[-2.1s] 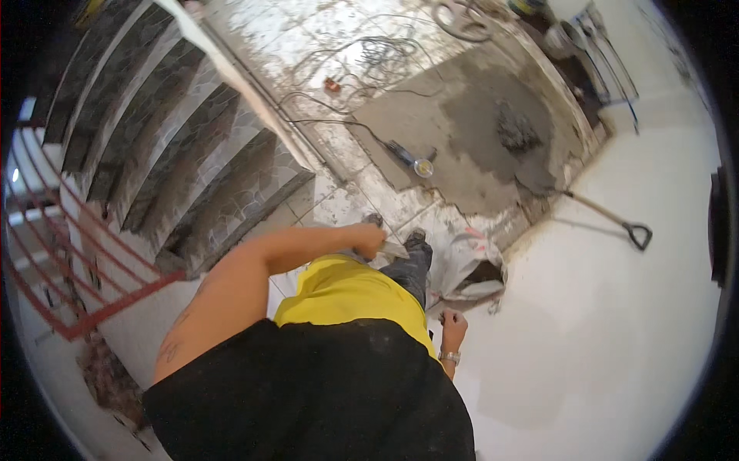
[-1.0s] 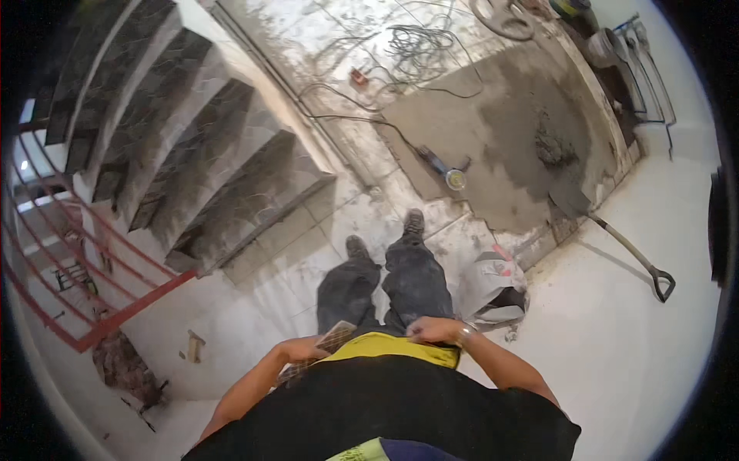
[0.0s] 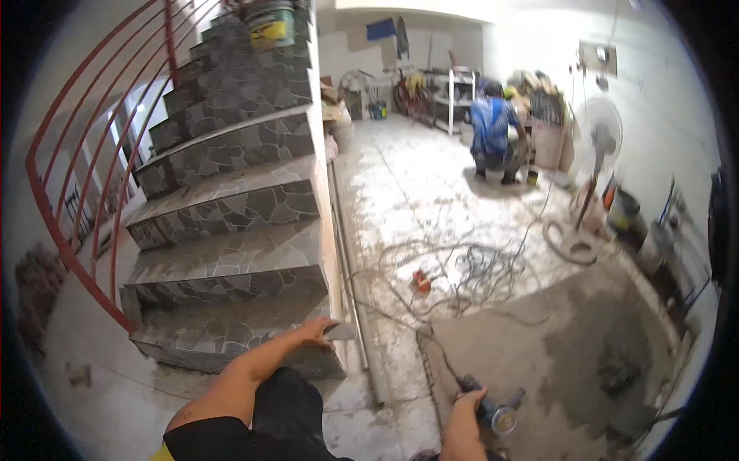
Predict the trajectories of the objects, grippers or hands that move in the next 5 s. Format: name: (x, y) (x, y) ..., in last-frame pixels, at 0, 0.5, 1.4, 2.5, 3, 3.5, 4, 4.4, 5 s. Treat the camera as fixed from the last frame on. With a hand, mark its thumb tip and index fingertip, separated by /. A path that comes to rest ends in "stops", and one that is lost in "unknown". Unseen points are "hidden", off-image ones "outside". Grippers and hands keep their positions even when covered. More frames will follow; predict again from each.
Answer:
angle grinder: (488, 408) (493, 357) (447, 336) (316, 369) (167, 354) (329, 375) (394, 367) (431, 291) (390, 361)
grey stone-pattern tile strip: (331, 332) (329, 338) (320, 333) (308, 332) stops
left hand: (335, 347)/(341, 319) (337, 355)/(339, 327) (322, 349)/(326, 319) (310, 351)/(323, 338) (128, 338)/(136, 280) (334, 365)/(338, 359) (396, 388)/(401, 368) (415, 314)/(412, 291) (380, 342)/(394, 355)
right hand: (490, 383)/(480, 384) (493, 346)/(487, 342) (438, 350)/(456, 336) (335, 376)/(321, 380) (445, 329)/(444, 330) (346, 427)/(362, 393) (421, 413)/(421, 379) (427, 344)/(428, 332) (381, 374)/(372, 377)

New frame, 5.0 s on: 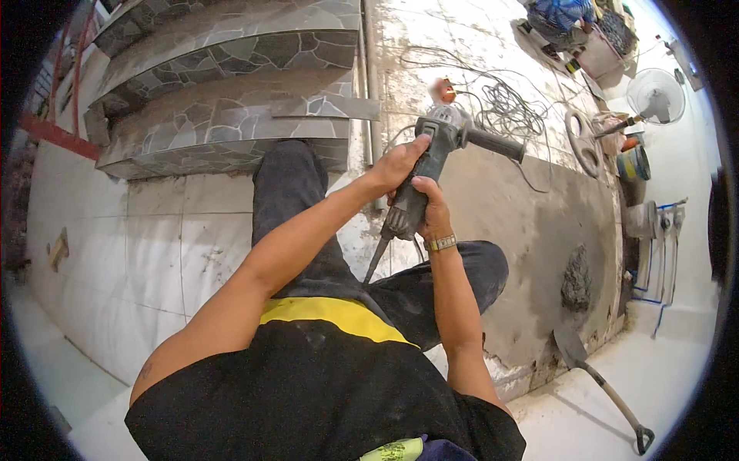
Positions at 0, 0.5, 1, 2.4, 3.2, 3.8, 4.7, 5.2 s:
angle grinder: (427, 161) (476, 156) (483, 166) (338, 118) stops
grey stone-pattern tile strip: (327, 108) (327, 108) (344, 111) (352, 113) stops
left hand: (420, 135)/(427, 155) (365, 112)/(360, 122) (358, 142)/(358, 138) (311, 120)/(310, 97) (316, 122)/(312, 97) stops
right hand: (414, 175)/(400, 175) (455, 163)/(444, 160) (464, 172)/(459, 167) (325, 135)/(332, 133) (319, 138)/(325, 135) (319, 138)/(328, 135) (320, 138)/(331, 134) (321, 137)/(327, 138)

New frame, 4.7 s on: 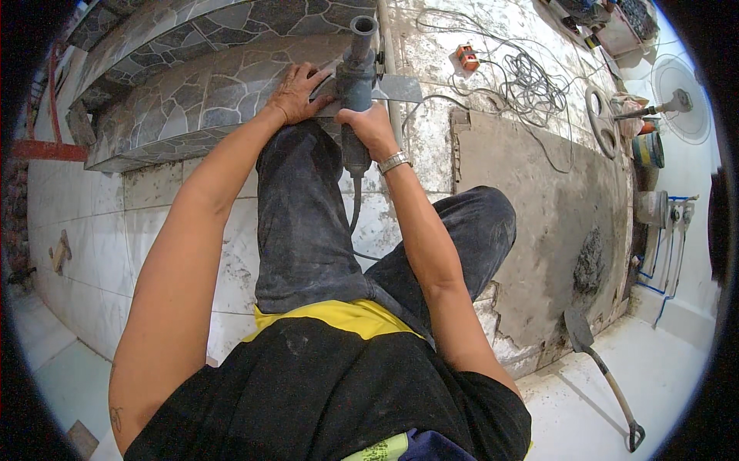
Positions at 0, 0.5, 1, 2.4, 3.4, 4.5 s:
angle grinder: (357, 92) (357, 92) (356, 97) (356, 122) (356, 92) (355, 93)
right hand: (338, 115)/(350, 109) (340, 115)/(346, 115) (339, 119)/(346, 118) (341, 150)/(349, 144) (336, 113)/(344, 110) (337, 113)/(343, 114)

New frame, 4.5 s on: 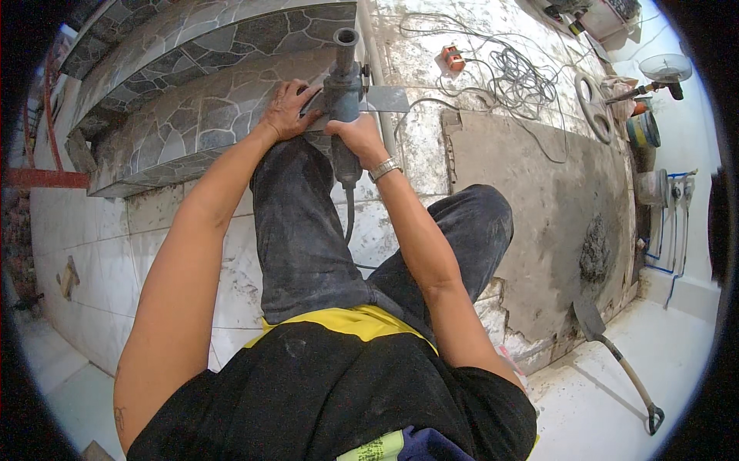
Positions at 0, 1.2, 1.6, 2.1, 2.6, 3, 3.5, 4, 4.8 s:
angle grinder: (343, 105) (341, 112) (342, 114) (342, 116) stops
grey stone-pattern tile strip: (364, 99) (362, 99) (362, 99) (364, 99) (365, 98) (364, 98) (319, 98) (313, 102) (313, 102)
right hand: (327, 126)/(333, 127) (327, 134)/(334, 134) (329, 138)/(335, 138) (328, 141)/(336, 142) (329, 143)/(336, 142) (330, 146)/(337, 145) (332, 147)/(339, 142) (334, 146)/(342, 136) (329, 146)/(334, 142)

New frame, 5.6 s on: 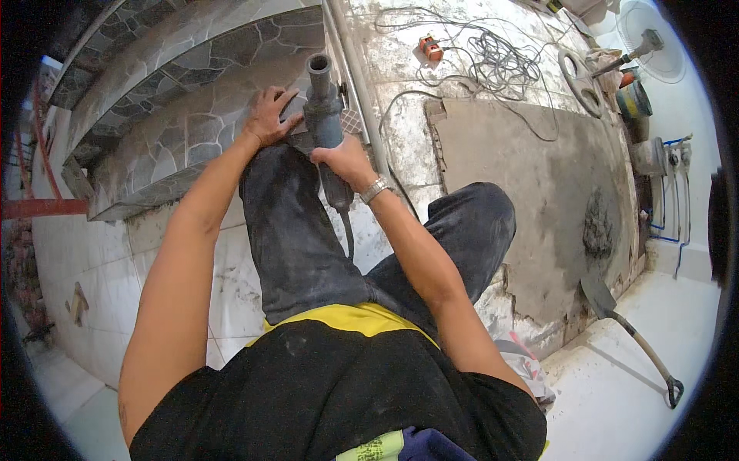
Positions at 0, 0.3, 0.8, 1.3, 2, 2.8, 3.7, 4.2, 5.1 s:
angle grinder: (324, 127) (325, 120) (322, 114) (325, 112) (325, 110) (323, 113) (327, 124) (327, 130) (328, 109)
grey stone-pattern tile strip: (296, 107) (298, 104) (343, 96) (346, 98) stops
right hand: (315, 153)/(323, 141) (316, 147)/(322, 135) (310, 137)/(316, 128) (310, 135)/(318, 124) (312, 133)/(321, 123) (310, 136)/(318, 131) (315, 149)/(323, 144) (319, 155)/(325, 145) (316, 133)/(323, 124)

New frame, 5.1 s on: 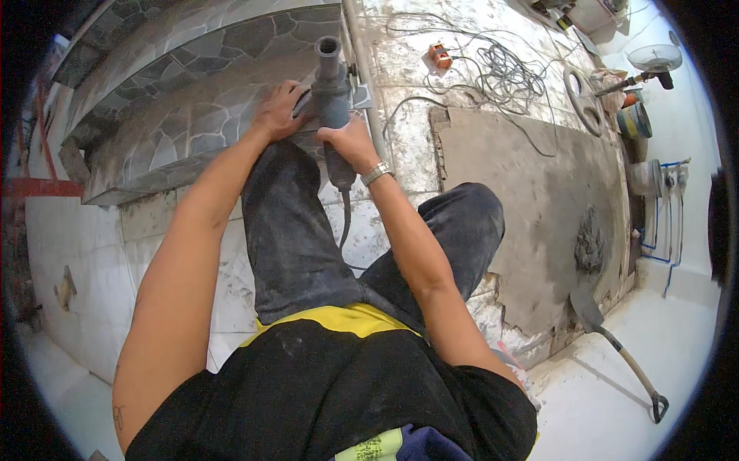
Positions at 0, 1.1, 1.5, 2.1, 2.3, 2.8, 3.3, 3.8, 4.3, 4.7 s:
angle grinder: (333, 109) (327, 108) (328, 111) (328, 108) (326, 110) (329, 120) (331, 131) (329, 111) stops
right hand: (319, 133)/(325, 124) (313, 130)/(323, 126) (316, 132)/(325, 128) (314, 131)/(322, 129) (312, 132)/(320, 131) (316, 145)/(325, 143) (321, 157)/(327, 151) (317, 137)/(324, 133) (319, 140)/(325, 132) (318, 138)/(328, 141)

